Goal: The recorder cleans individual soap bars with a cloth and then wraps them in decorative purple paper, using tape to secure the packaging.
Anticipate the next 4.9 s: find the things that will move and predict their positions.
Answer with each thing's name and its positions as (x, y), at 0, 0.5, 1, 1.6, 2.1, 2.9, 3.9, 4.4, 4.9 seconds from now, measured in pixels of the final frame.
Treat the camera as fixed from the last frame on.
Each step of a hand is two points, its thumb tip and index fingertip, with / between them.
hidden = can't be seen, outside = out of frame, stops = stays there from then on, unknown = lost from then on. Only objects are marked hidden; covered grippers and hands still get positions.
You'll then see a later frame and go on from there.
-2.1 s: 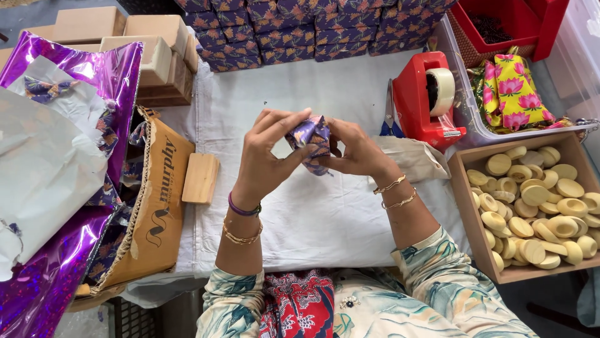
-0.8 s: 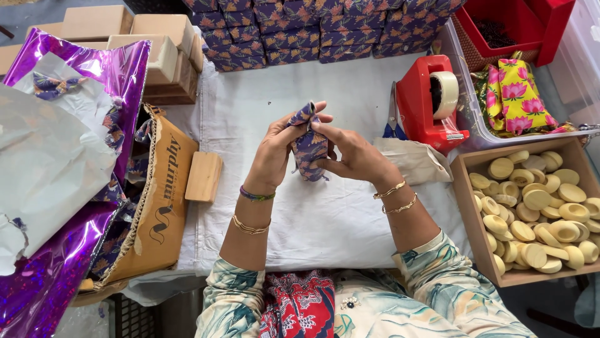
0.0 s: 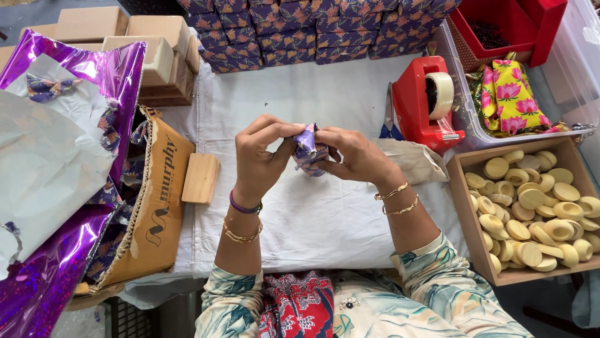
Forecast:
soap bar wrapped in purple floral paper: (308, 150) (315, 142) (315, 143) (314, 136) (321, 161) (318, 147) (320, 134) (298, 114) (309, 106)
left hand: (295, 137)/(303, 124) (313, 145)/(319, 125) (317, 150)/(321, 138) (307, 141)/(316, 135) (301, 131)/(303, 124) (320, 138)/(309, 112) (336, 153)/(335, 128) (318, 138)/(306, 118) (279, 114)/(267, 102)
right hand: (315, 167)/(308, 134) (321, 156)/(315, 128) (320, 157)/(320, 123) (319, 155)/(330, 101) (314, 160)/(314, 106) (322, 158)/(318, 128) (347, 115)/(333, 117) (438, 118)/(448, 120) (457, 113)/(461, 116)

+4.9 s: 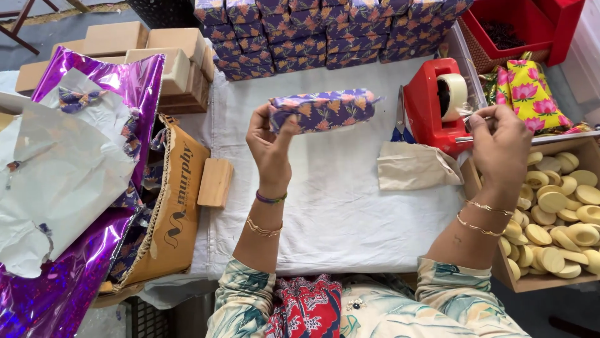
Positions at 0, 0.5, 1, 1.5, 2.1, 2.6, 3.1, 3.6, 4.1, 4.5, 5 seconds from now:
soap bar wrapped in purple floral paper: (322, 111) (322, 103) (324, 100) (325, 97) (353, 105) (359, 110) (364, 105) (334, 140) (320, 134) (314, 132) (310, 141)
left hand: (293, 120)/(281, 108) (279, 119)/(272, 114) (278, 120)/(272, 115) (285, 123)/(275, 118) (319, 135)/(302, 128) (328, 140)/(310, 131) (313, 137)/(304, 111) (338, 157)/(325, 100) (321, 128)/(326, 121) (311, 122)/(317, 114) (308, 123)/(316, 121)
right hand: (475, 115)/(479, 119) (478, 143)/(501, 123) (475, 145)/(498, 124) (481, 145)/(517, 128) (333, 136)/(353, 126) (335, 134)/(373, 120) (351, 139)/(373, 95) (333, 160)/(328, 134) (331, 157)/(328, 117) (315, 160)/(328, 127) (312, 165)/(317, 136)

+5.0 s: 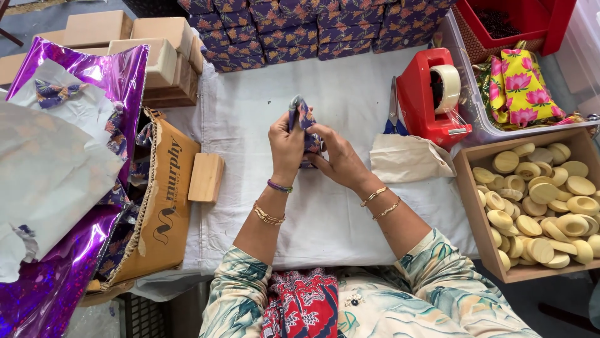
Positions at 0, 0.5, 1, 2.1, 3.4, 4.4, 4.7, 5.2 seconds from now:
soap bar wrapped in purple floral paper: (306, 131) (314, 134) (320, 144) (315, 139) (320, 132) stops
left hand: (303, 112)/(311, 110) (302, 121)/(313, 98) (315, 132)/(319, 124) (325, 136)/(326, 130) (321, 134)/(318, 110) (309, 125)/(311, 119) (313, 127)/(313, 115) (312, 131)/(315, 124)
right hand: (308, 156)/(312, 126) (316, 153)/(312, 121) (319, 149)/(328, 110) (318, 149)/(339, 121) (318, 143)/(321, 109) (319, 137)/(319, 107) (322, 130)/(321, 114) (327, 135)/(317, 120)

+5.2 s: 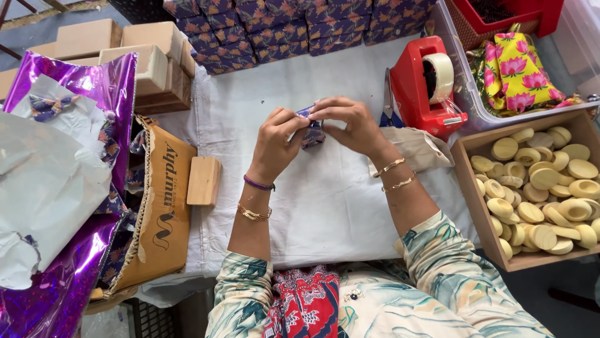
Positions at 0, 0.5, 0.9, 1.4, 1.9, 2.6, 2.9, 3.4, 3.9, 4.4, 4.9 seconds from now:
soap bar wrapped in purple floral paper: (310, 127) (310, 123) (307, 120) (305, 115) (294, 109) (291, 109) (290, 108) (295, 109) (297, 100) (289, 86) (299, 90)
left hand: (305, 128)/(307, 120) (311, 123)/(304, 119) (315, 122)/(305, 106) (316, 120)/(302, 105) (301, 112)/(287, 98) (297, 110)/(282, 97) (297, 109)/(281, 97) (276, 106)/(275, 98) (279, 111)/(279, 105) (281, 108)/(278, 100) (290, 111)/(285, 101)
right hand: (321, 131)/(310, 116) (318, 123)/(313, 117) (335, 117)/(327, 104) (452, 104)/(458, 108) (458, 101)/(465, 91) (457, 122)/(480, 102) (457, 122)/(482, 103) (457, 122)/(462, 121) (458, 120)/(479, 108) (457, 121)/(481, 108) (445, 119)/(456, 109)

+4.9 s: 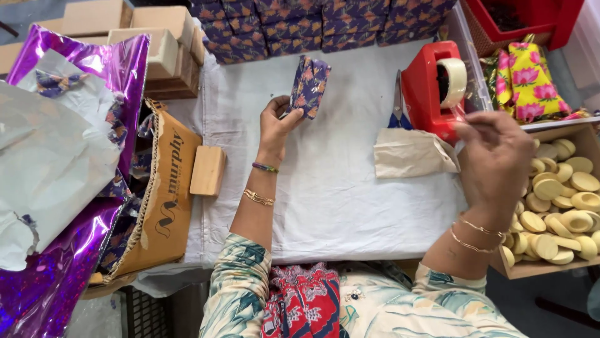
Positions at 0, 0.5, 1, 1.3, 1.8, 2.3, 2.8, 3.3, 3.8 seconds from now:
soap bar wrapped in purple floral paper: (309, 87) (319, 84) (326, 83) (332, 84) (333, 90) (315, 112) (317, 123) (316, 120) outside
left hand: (300, 108)/(294, 98) (311, 109)/(305, 100) (313, 109)/(311, 101) (318, 113)/(312, 99) (311, 110)/(311, 92) (313, 122)/(298, 91) (314, 133)/(301, 101) (304, 118)/(292, 91) (304, 105)/(280, 80)
right hand: (457, 126)/(469, 116) (319, 118)/(325, 113) (321, 109)/(346, 99) (326, 108)/(339, 87) (323, 114)/(333, 92) (351, 97)/(353, 69) (335, 102)/(328, 93) (333, 135)/(332, 102) outside

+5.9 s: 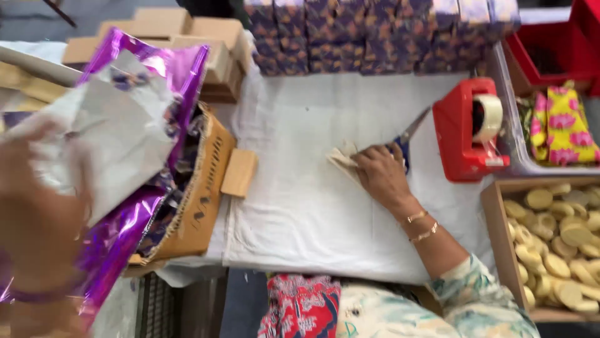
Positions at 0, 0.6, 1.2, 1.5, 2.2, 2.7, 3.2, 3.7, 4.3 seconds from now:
tan unwrapped soap bar: (239, 173) (276, 148) (314, 123) (334, 110) (363, 145) (361, 129) (370, 125) (355, 136) (376, 123)
cream cleaning cloth: (346, 161) (403, 148) (360, 117) (349, 122) (376, 127) (375, 143) (344, 117) (374, 124) (357, 117)
blue-handled scissors: (405, 141) (424, 122) (432, 143) stops
right hand: (354, 161)/(355, 147) (402, 148)/(407, 142) (359, 111)/(359, 103) (355, 125)/(355, 108) (368, 121)/(364, 114) (378, 115)/(366, 114) (345, 136)/(344, 121) (365, 122)/(364, 114) (363, 128)/(364, 126)

